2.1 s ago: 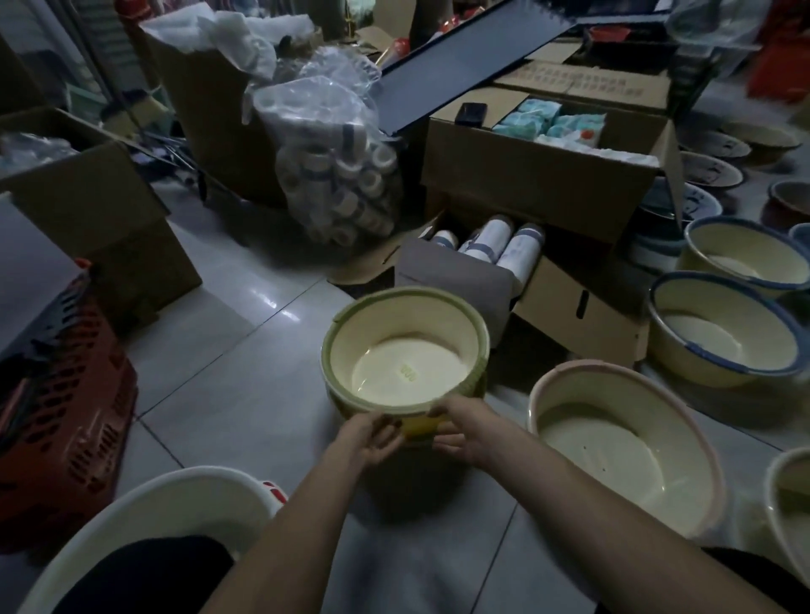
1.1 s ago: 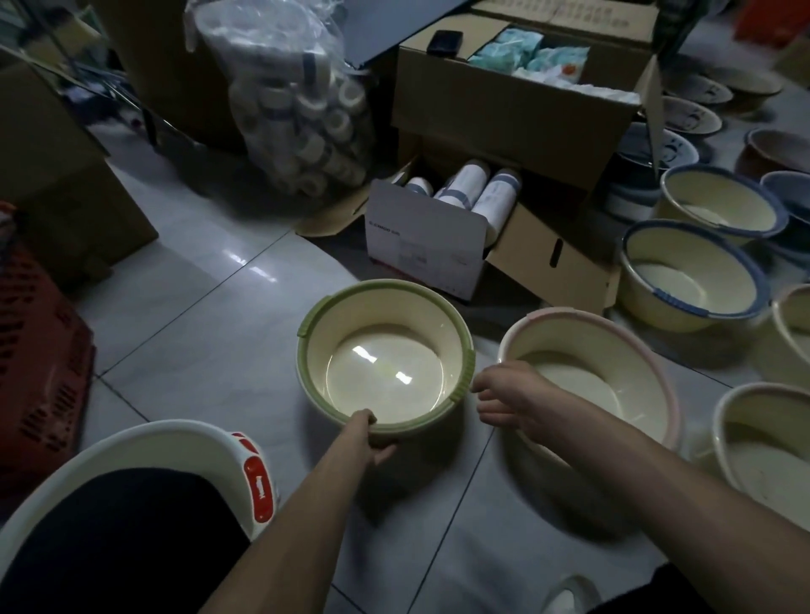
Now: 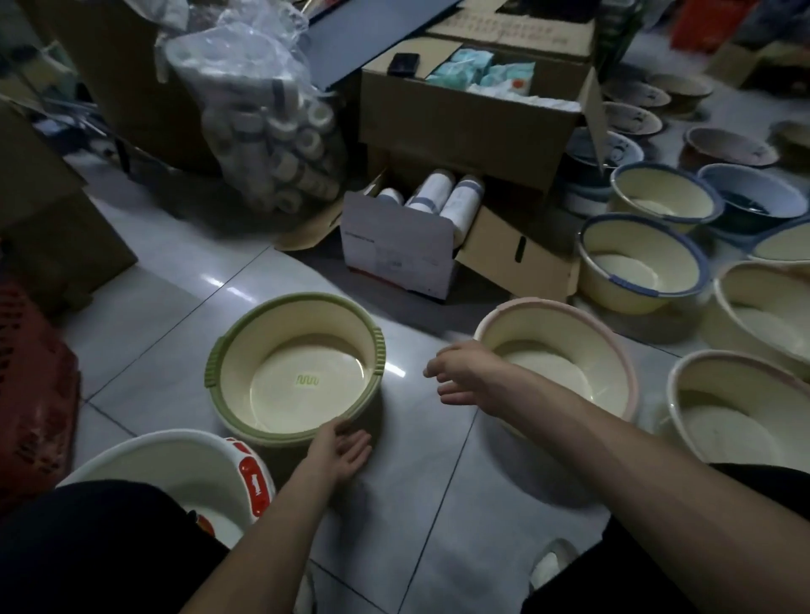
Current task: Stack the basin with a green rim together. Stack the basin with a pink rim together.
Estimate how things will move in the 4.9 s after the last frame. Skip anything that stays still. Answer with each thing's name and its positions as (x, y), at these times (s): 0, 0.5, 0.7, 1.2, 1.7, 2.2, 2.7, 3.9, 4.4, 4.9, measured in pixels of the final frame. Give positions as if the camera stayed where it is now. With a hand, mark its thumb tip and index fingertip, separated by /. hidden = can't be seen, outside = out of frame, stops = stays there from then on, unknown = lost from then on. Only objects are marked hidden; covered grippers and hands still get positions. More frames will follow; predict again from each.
cream basin with green rim: (296, 368) (304, 346) stops
cream basin with pink rim: (559, 361) (559, 361) (559, 361) (559, 361) (559, 361) (559, 361) (559, 361) (565, 367) (575, 350) (617, 345)
cream basin with pink rim: (740, 411) (740, 411) (740, 411) (740, 411) (740, 411) (740, 411) (740, 411) (724, 431) (734, 396) (728, 477)
left hand: (355, 420)/(363, 425) (505, 386)/(508, 387) (555, 393)/(560, 395) (751, 477)/(753, 474) (655, 419)/(651, 422) (644, 408)/(634, 397) (534, 403)/(524, 390) (536, 431)/(498, 381) (540, 408)/(501, 360) (558, 395)/(527, 341)
right hand: (427, 376)/(435, 364) (570, 429)/(578, 407) (697, 485)/(709, 457) outside (780, 483)/(777, 458) (726, 449)/(727, 431) (605, 449)/(619, 456) (731, 503)/(726, 492) (756, 463)/(751, 454) (747, 531)/(737, 539)

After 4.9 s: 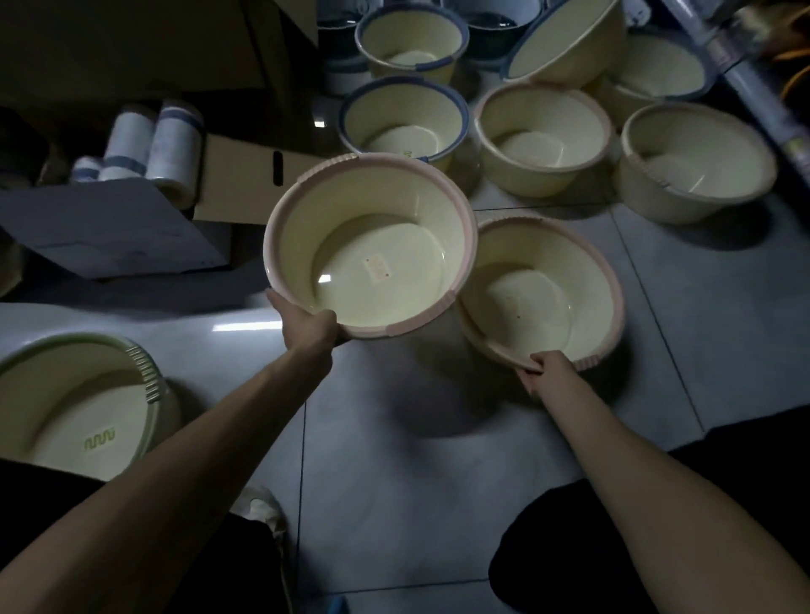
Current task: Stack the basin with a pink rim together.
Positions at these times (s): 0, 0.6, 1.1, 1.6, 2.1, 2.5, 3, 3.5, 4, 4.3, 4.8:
cream basin with pink rim: (370, 246) (505, 230) (536, 281) (526, 298) (532, 304) (628, 320) (717, 327) (744, 323) (761, 302) stops
cream basin with pink rim: (542, 294) (557, 330) (546, 361) hidden hidden hidden hidden hidden hidden hidden hidden
left hand: (327, 330)/(281, 287) (465, 290)/(432, 245) (525, 322)/(498, 293) (494, 317)/(456, 305) (497, 348)/(500, 343) (603, 333)/(596, 325) (692, 293)/(682, 290) (705, 276)/(691, 284) (675, 221)/(663, 223) (625, 177)/(615, 184) (512, 148)/(501, 171)
right hand: (531, 350)/(532, 357) (568, 370)/(555, 373) (643, 348)/(633, 373) (580, 359)/(595, 367) (573, 367)/(583, 365) (672, 386)/(675, 384) (762, 358)/(773, 365) (773, 340)/(757, 357) (698, 267)/(699, 289) (662, 199)/(656, 208) (564, 156)/(571, 173)

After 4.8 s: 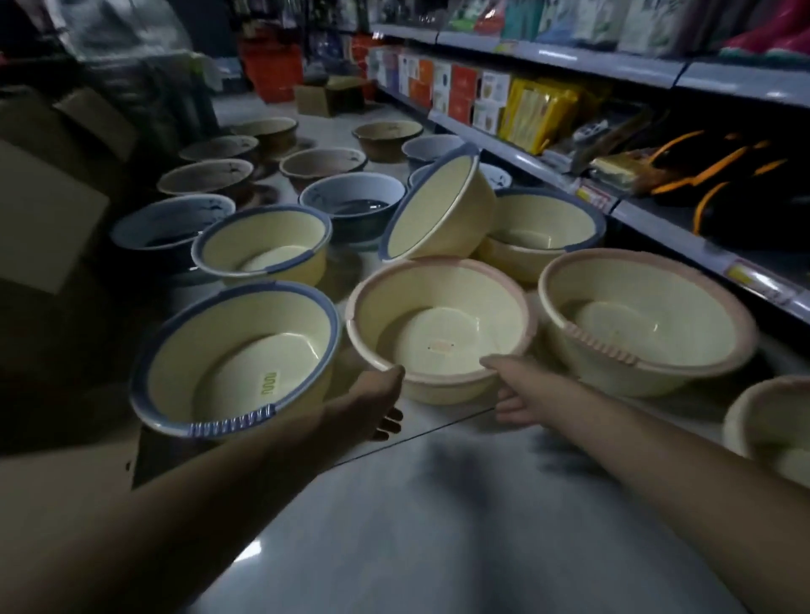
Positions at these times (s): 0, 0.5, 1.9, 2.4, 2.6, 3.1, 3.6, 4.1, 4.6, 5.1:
cream basin with pink rim: (440, 327) (439, 329) outside outside outside outside outside outside outside outside
left hand: (399, 367)/(395, 398) (395, 370)/(400, 376) unknown
right hand: (478, 362)/(498, 377) (475, 373)/(477, 369) outside outside outside outside outside outside outside (809, 481)/outside

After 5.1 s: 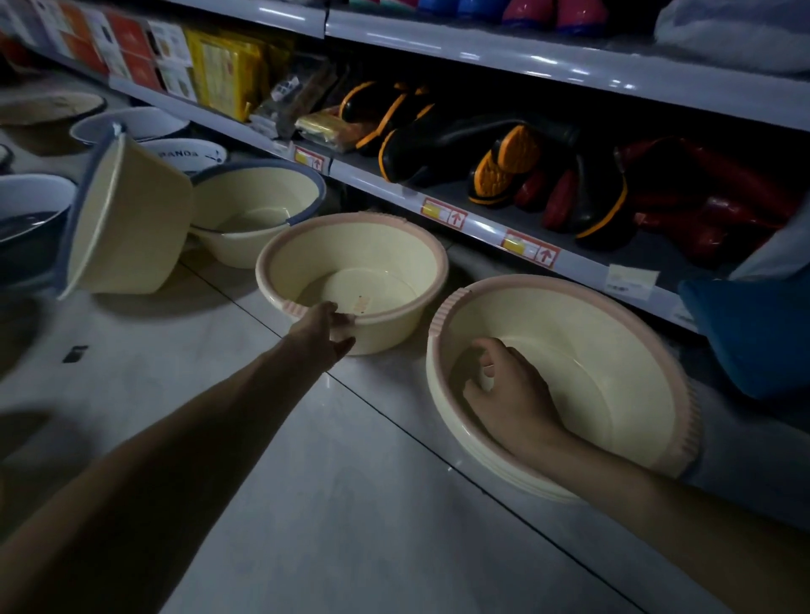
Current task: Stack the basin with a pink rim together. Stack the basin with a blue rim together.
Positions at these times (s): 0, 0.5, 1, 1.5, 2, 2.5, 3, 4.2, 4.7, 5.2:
cream basin with pink rim: (352, 279) (326, 202) (531, 271) (599, 355) (561, 380) (525, 372) (267, 270) hidden hidden hidden
left hand: (345, 311)/(343, 317) (302, 263)/(301, 273) (389, 258)/(387, 275) (460, 284)/(463, 291) (453, 361)/(440, 366) (423, 381)/(409, 385) (100, 319)/(130, 340) unknown
right hand: (471, 381)/(473, 344) (477, 340)/(491, 318) (753, 198)/(686, 230) (735, 387)/(723, 376) (642, 447)/(650, 442) (624, 437)/(619, 422) (375, 271)/(366, 251) unknown

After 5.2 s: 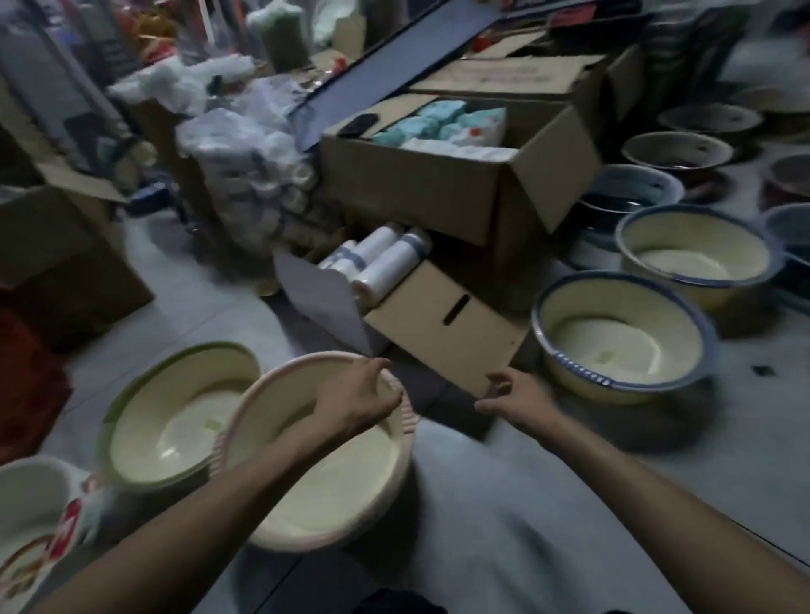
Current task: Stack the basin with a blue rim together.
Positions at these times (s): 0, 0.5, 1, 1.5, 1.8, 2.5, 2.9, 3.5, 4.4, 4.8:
cream basin with blue rim: (623, 335) (623, 335) (623, 335) (623, 335) (605, 339) (605, 351) (605, 351) (605, 351) (605, 351) hidden
cream basin with blue rim: (697, 253) (697, 253) (697, 253) (697, 253) (697, 253) (697, 253) (697, 252) (723, 249) (644, 312) (622, 334)
left hand: (404, 388)/(395, 363) (629, 350)/(618, 320) (678, 287)/(670, 268) (649, 310)/(637, 293) (621, 313)/(606, 287) (674, 295)/(680, 279) (648, 296)/(644, 287) (654, 293)/(647, 283) (559, 307)/(554, 313) (571, 350)/(561, 369)
right hand: (474, 408)/(487, 378) (687, 412)/(720, 385) outside (721, 323)/(734, 311) (707, 334)/(704, 310) (734, 296)/(746, 269) (699, 296)/(708, 282) (769, 273)/(776, 269) (694, 253)/(701, 246) (668, 298)/(655, 284)

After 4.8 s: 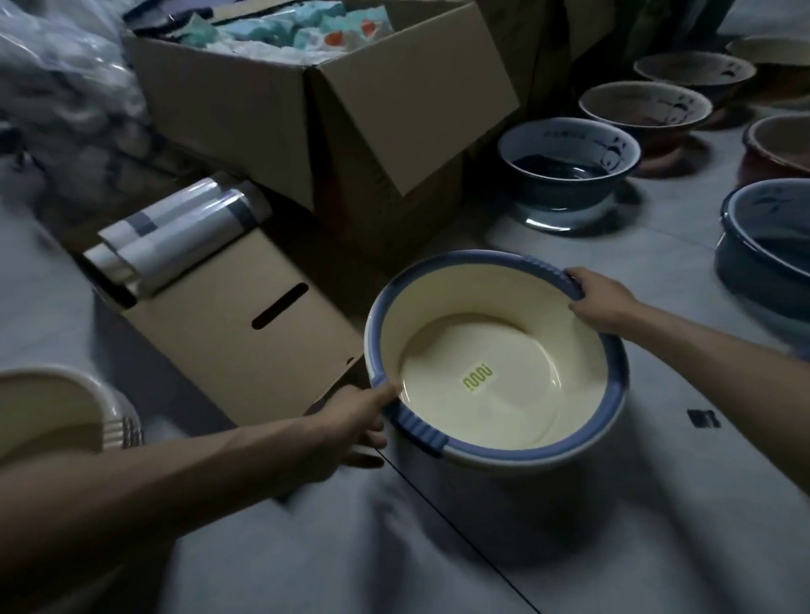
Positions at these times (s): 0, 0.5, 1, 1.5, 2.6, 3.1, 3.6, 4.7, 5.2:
cream basin with blue rim: (496, 357) (532, 334) (606, 313) (614, 324) (614, 324) (614, 324) (614, 324) hidden hidden
cream basin with blue rim and dark logo: outside outside outside outside hidden outside (629, 288) (616, 303) (624, 300)
left hand: (398, 384)/(388, 410) (431, 342)/(423, 355) (496, 294)/(497, 280) (646, 297)/(637, 270) (773, 346)/(760, 344) (635, 198)/(625, 211) (509, 256)/(500, 274) (522, 310)/(510, 316) (516, 293)/(506, 300)
right hand: (575, 305)/(563, 281) (644, 302)/(641, 290) (715, 361)/(720, 347) outside unknown

